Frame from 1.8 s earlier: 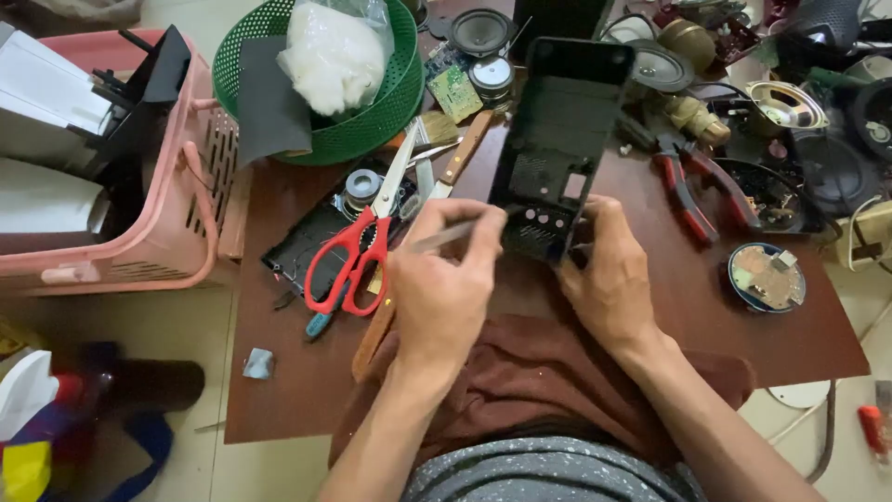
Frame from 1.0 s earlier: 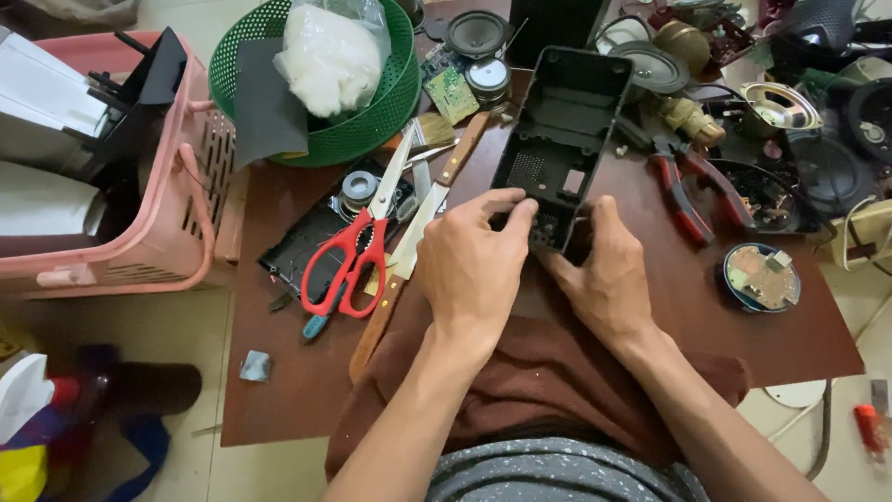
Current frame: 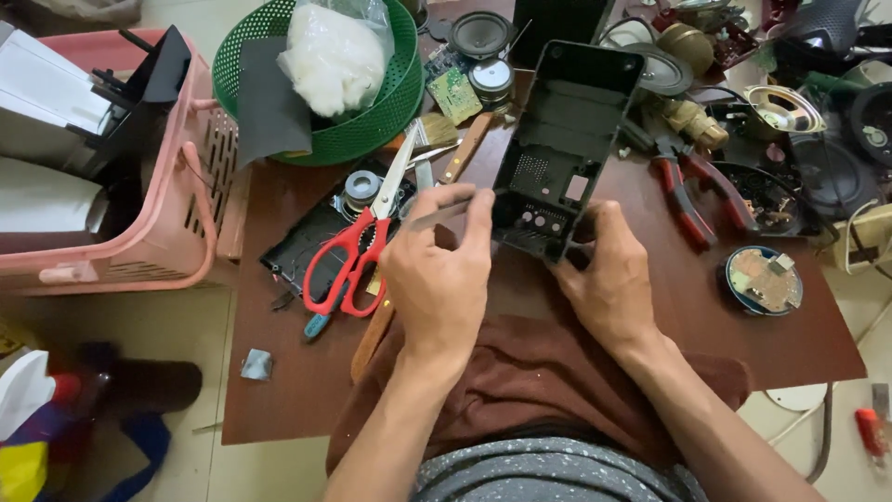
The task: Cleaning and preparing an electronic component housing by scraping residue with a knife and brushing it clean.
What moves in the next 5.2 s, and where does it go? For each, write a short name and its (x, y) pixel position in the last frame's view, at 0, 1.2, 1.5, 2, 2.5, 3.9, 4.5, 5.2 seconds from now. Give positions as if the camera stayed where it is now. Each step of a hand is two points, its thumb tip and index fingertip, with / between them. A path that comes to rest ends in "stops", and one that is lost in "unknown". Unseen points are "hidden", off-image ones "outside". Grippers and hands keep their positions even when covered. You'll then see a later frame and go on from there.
black plastic housing: (566, 149) (569, 191) (559, 183) (559, 188) (560, 186) (524, 211) (591, 177) (558, 222)
metal tweezers: (449, 212) (436, 226) (441, 242) (431, 218) (438, 226) hidden (468, 234) (468, 234)
pointed knife with long wooden handle: (385, 310) (385, 310) (385, 310) (385, 310) (385, 310) (385, 310) (393, 281) (402, 248)
left hand: (487, 194)/(479, 195) (468, 211)/(459, 211) (469, 228)/(461, 228) (455, 204)/(449, 207) (466, 214)/(457, 218) (461, 233)/(440, 204) (426, 242)/(413, 226) (443, 213)/(438, 200)
right hand: (542, 245)/(579, 224) (540, 234)/(623, 149) (535, 240)/(576, 170) (524, 243)/(562, 200) (530, 238)/(565, 212) (526, 269)/(504, 148) (554, 221)/(645, 133) (528, 266)/(558, 173)

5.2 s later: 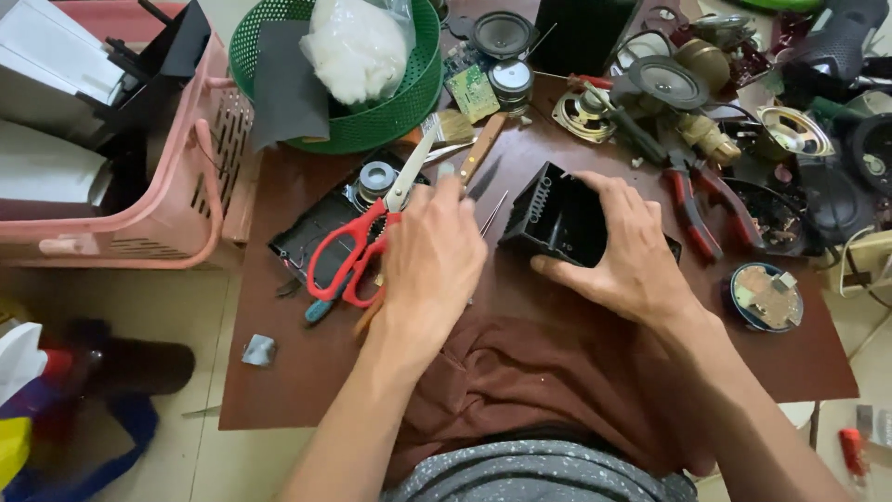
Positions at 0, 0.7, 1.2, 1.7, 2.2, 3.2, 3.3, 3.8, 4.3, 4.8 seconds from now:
pointed knife with long wooden handle: (435, 237) (514, 190) (497, 203) stops
left hand: (462, 208)/(457, 194) (508, 193)/(501, 211) (492, 208)/(484, 229) (486, 221)/(478, 230) (495, 206)/(489, 230) (492, 209)/(486, 227) (492, 208)/(488, 226) (491, 210)/(485, 229) stops
right hand: (541, 268)/(577, 177) (544, 273)/(570, 179) (540, 273)/(567, 181) (527, 274)/(561, 178) stops

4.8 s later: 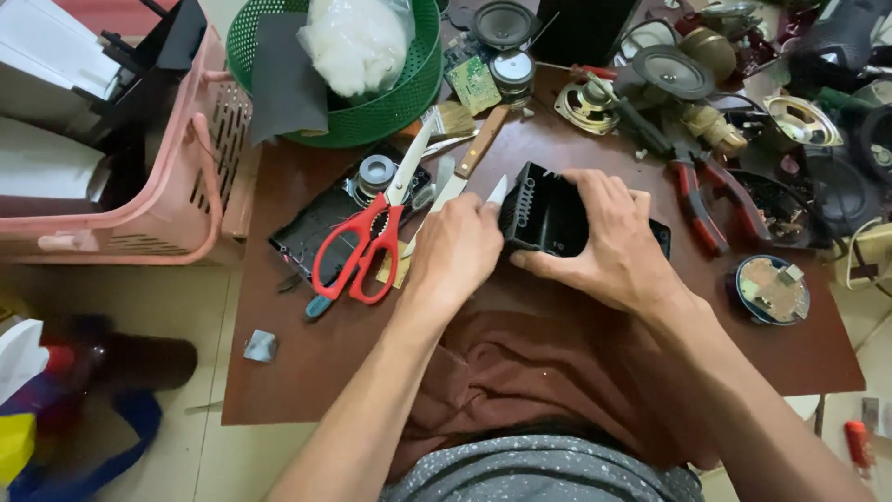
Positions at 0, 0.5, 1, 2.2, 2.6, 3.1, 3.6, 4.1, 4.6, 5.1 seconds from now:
pointed knife with long wooden handle: (495, 198) (493, 199) (492, 201) (490, 198) (491, 198) (492, 195) (501, 184) (493, 189) (508, 179) (497, 178)
left hand: (488, 207)/(482, 229) (487, 207)/(481, 229) (485, 209)/(478, 232) (483, 206)/(474, 226) (483, 207)/(478, 224) (483, 205)/(478, 226) (493, 192)/(488, 216) (487, 197)/(479, 219) (501, 187)/(494, 213) (490, 188)/(485, 210)

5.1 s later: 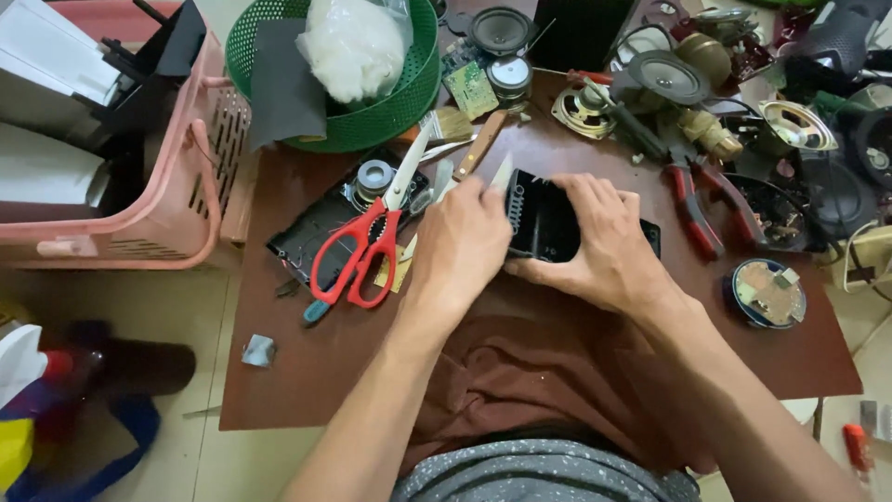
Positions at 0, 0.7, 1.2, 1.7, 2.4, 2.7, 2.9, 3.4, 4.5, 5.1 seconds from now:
pointed knife with long wooden handle: (499, 181) (493, 187) (494, 189) (491, 190) (493, 189) (494, 190) (498, 188) (493, 189) (534, 216) (486, 198)
left hand: (492, 191)/(487, 212) (486, 199)/(481, 217) (487, 201)/(480, 216) (484, 203)/(477, 218) (485, 200)/(480, 217) (485, 202)/(481, 225) (488, 198)/(483, 222) (486, 200)/(480, 222) (516, 234)/(526, 249) (474, 213)/(467, 222)
right hand: (518, 269)/(551, 183) (518, 272)/(544, 188) (517, 275)/(546, 191) (516, 274)/(545, 189) (516, 275)/(545, 188) (516, 275)/(544, 191) (516, 273)/(547, 191) (517, 273)/(549, 187) (553, 198)/(545, 217) (499, 265)/(541, 171)

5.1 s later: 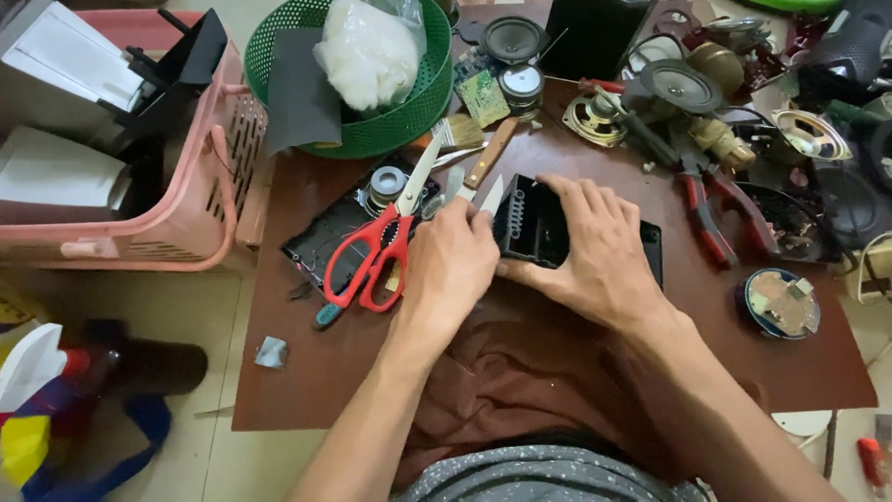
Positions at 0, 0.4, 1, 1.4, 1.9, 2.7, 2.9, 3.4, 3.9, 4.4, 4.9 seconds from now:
pointed knife with long wooden handle: (491, 202) (489, 204) (494, 199) (491, 198) (492, 198) (492, 200) (486, 203) (488, 200) (487, 201) (492, 196) (506, 187)
left hand: (479, 217)/(472, 226) (484, 213)/(475, 225) (486, 213)/(477, 229) (484, 213)/(477, 225) (483, 214)/(478, 226) (483, 214)/(478, 228) (479, 215)/(474, 229) (480, 212)/(474, 227) (477, 216)/(472, 229) (483, 210)/(480, 219) (496, 204)/(493, 217)

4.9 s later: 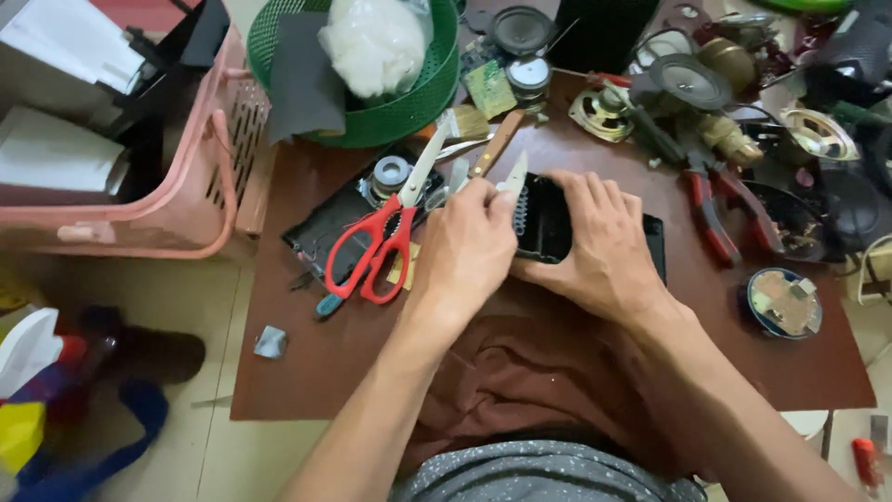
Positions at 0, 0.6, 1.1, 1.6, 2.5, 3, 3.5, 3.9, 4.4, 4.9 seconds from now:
pointed knife with long wooden handle: (513, 180) (484, 207) (482, 210) (491, 205) stops
left hand: (502, 196)/(498, 210) (480, 223)/(469, 243) (476, 222)/(474, 251) (483, 219)/(471, 234) (480, 224)/(468, 239) (485, 218)/(473, 231) (479, 228)/(470, 238) (481, 222)/(470, 235) stops

